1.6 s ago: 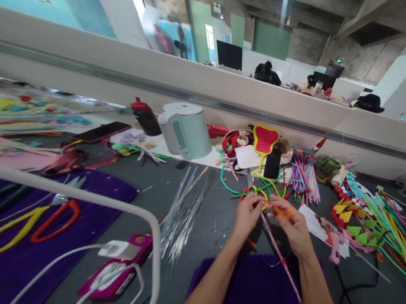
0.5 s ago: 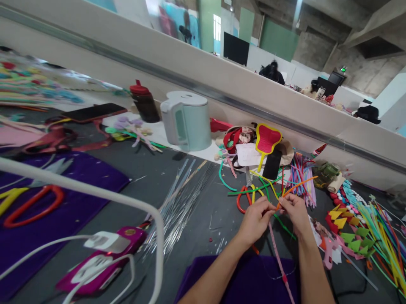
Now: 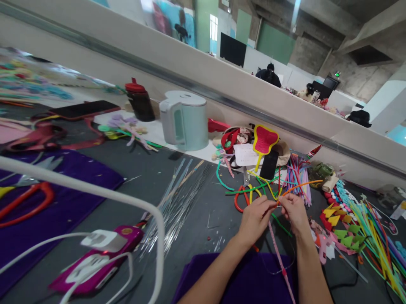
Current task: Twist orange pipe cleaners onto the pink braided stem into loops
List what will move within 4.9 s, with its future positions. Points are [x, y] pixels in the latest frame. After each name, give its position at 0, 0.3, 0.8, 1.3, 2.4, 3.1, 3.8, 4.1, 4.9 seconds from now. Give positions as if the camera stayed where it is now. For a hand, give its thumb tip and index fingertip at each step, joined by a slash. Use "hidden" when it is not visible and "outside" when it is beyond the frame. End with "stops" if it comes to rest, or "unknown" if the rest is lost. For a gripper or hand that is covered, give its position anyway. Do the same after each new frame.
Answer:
pink braided stem: [279, 258] [279, 258] [280, 260] [280, 257] [280, 258] [280, 254] [270, 233] [275, 247] [291, 278]
orange pipe cleaner: [295, 187] [297, 187] [300, 184] [302, 182] [291, 188] [305, 211] [275, 207] [276, 203] [295, 204]
left hand: [273, 208]/[278, 207] [272, 207]/[275, 210] [274, 208]/[275, 207] [268, 208]/[273, 208] [274, 207]/[274, 212] [269, 203]/[273, 205] [266, 202]/[270, 204] [264, 200]/[268, 203] [284, 212]/[288, 217]
right hand: [278, 196]/[281, 204] [279, 195]/[282, 203] [279, 194]/[282, 203] [280, 194]/[283, 202] [278, 197]/[280, 204] [283, 206]/[281, 206] [278, 216]/[274, 209] [275, 220]/[272, 223] [301, 197]/[300, 201]

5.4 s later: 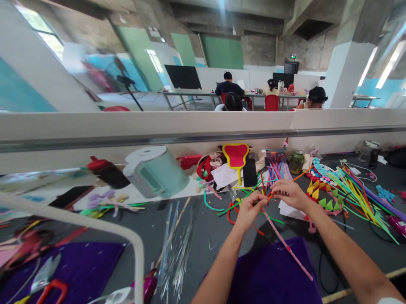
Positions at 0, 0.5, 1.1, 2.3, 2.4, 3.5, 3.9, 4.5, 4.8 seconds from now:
pink braided stem: [284, 243] [281, 248] [268, 255] [263, 243] [260, 239] [254, 226] [252, 234] [247, 239] [239, 244]
orange pipe cleaner: [293, 181] [298, 189] [278, 218] [286, 216] [284, 210] [275, 210] [268, 210] [272, 211] [271, 207]
left hand: [268, 200]/[268, 203] [271, 194]/[274, 197] [267, 196]/[266, 200] [253, 199]/[260, 198] [263, 219]/[269, 216] [262, 232]/[261, 230] [262, 236]/[262, 234] [256, 241]/[257, 239] [249, 243]/[251, 240]
right hand: [274, 197]/[270, 195] [275, 194]/[274, 194] [272, 199]/[267, 201] [287, 189]/[286, 192] [288, 191]/[288, 193] [281, 193]/[278, 188] [278, 195]/[271, 191] [278, 196]/[273, 197] [271, 194]/[269, 192]

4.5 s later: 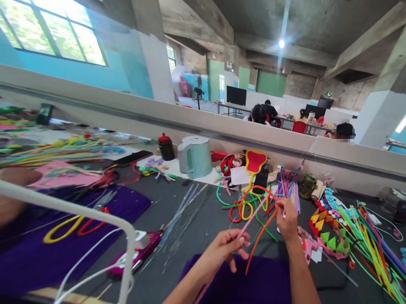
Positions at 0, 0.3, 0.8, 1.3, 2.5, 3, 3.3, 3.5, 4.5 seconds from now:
pink braided stem: [241, 233] [234, 235] [244, 250] [248, 252] [262, 245] [256, 224] [261, 223] [263, 225] [258, 216]
orange pipe cleaner: [270, 218] [271, 213] [273, 222] [278, 223] [292, 207] [275, 203] [285, 194] [284, 193] [282, 211]
left hand: [249, 237]/[249, 239] [242, 236]/[244, 238] [231, 210]/[235, 202] [265, 205]/[266, 209] [262, 203]/[264, 206] [253, 198]/[255, 202] [257, 196]/[259, 200] [258, 196]/[260, 200] [248, 191]/[250, 194]
right hand: [280, 206]/[275, 205] [274, 201]/[273, 199] [266, 205]/[265, 205] [271, 204]/[269, 204] [269, 203]/[266, 210] [261, 208]/[259, 208] [259, 205]/[259, 198] [261, 204]/[261, 199] [261, 197]/[260, 191]

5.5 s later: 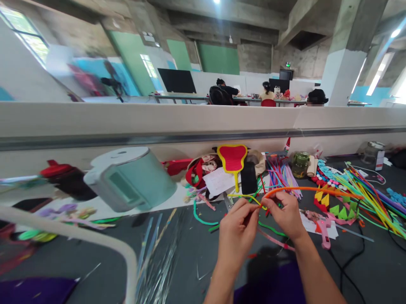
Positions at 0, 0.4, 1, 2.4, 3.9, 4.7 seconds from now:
pink braided stem: [276, 241] [277, 238] [271, 223] [266, 237] [262, 208] [264, 205]
orange pipe cleaner: [304, 188] [295, 187] [251, 191] [272, 178] [277, 163] [282, 162]
left hand: [260, 209]/[263, 215] [260, 207]/[261, 213] [232, 195]/[245, 198] [248, 204]/[250, 196] [265, 211]/[260, 198] [267, 208]/[262, 198]
right hand: [264, 200]/[263, 204] [265, 196]/[265, 203] [272, 191]/[273, 193] [277, 187]/[277, 186] [278, 185]/[276, 188] [275, 187]/[273, 190]

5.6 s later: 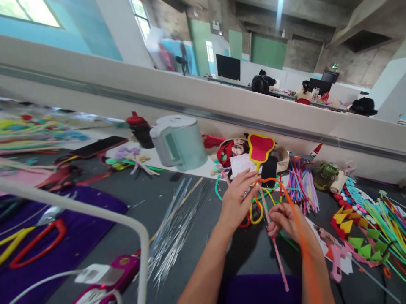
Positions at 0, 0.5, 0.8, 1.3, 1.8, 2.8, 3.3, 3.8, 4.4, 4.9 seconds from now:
pink braided stem: [273, 237] [264, 243] [263, 242] [266, 243] [270, 242] [267, 213] [266, 206] [274, 200] [280, 208] [280, 209]
orange pipe cleaner: [289, 201] [293, 218] [279, 220] [283, 189] [275, 187] [274, 190] [275, 194] [260, 220] [285, 229] [313, 204]
left hand: [258, 188]/[262, 179] [258, 189]/[262, 189] [257, 187]/[261, 184] [258, 188]/[261, 186] [255, 187]/[258, 183] [251, 183]/[252, 182] [251, 182]/[252, 182] [243, 182]/[244, 184] [246, 185]/[250, 185] [260, 192]/[266, 192]
right hand: [270, 214]/[269, 219] [285, 203]/[281, 198] [278, 227]/[279, 203] [285, 200]/[285, 198] [276, 199]/[276, 197] [282, 212]/[272, 200] [278, 206]/[268, 199] [255, 226]/[240, 215] [275, 230]/[263, 220] [337, 209]/[332, 203]

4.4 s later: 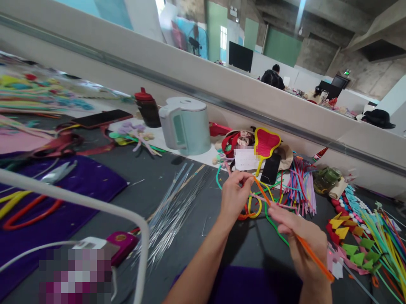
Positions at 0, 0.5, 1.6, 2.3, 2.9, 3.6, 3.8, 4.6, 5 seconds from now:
pink braided stem: [282, 206] [284, 207] [278, 241] [281, 238] [286, 229] [279, 221] [283, 224] [290, 232] [285, 227]
orange pipe cleaner: [289, 228] [319, 207] [319, 176] [293, 174] [280, 196] [276, 195] [281, 194] [291, 199] [286, 200]
left hand: [251, 178]/[254, 179] [265, 187]/[271, 189] [277, 204]/[280, 213] [278, 197]/[281, 202] [279, 198]/[284, 199] [267, 187]/[270, 190] [267, 189]/[272, 192] [277, 201]/[282, 207] [282, 203]/[284, 209]
right hand: [282, 228]/[271, 216] [345, 215]/[340, 209] [287, 200]/[286, 203] [288, 201]/[286, 198] [288, 200]/[282, 201] [280, 204]/[279, 206] [292, 202]/[288, 206] [304, 202]/[299, 197] [292, 201]/[285, 196]

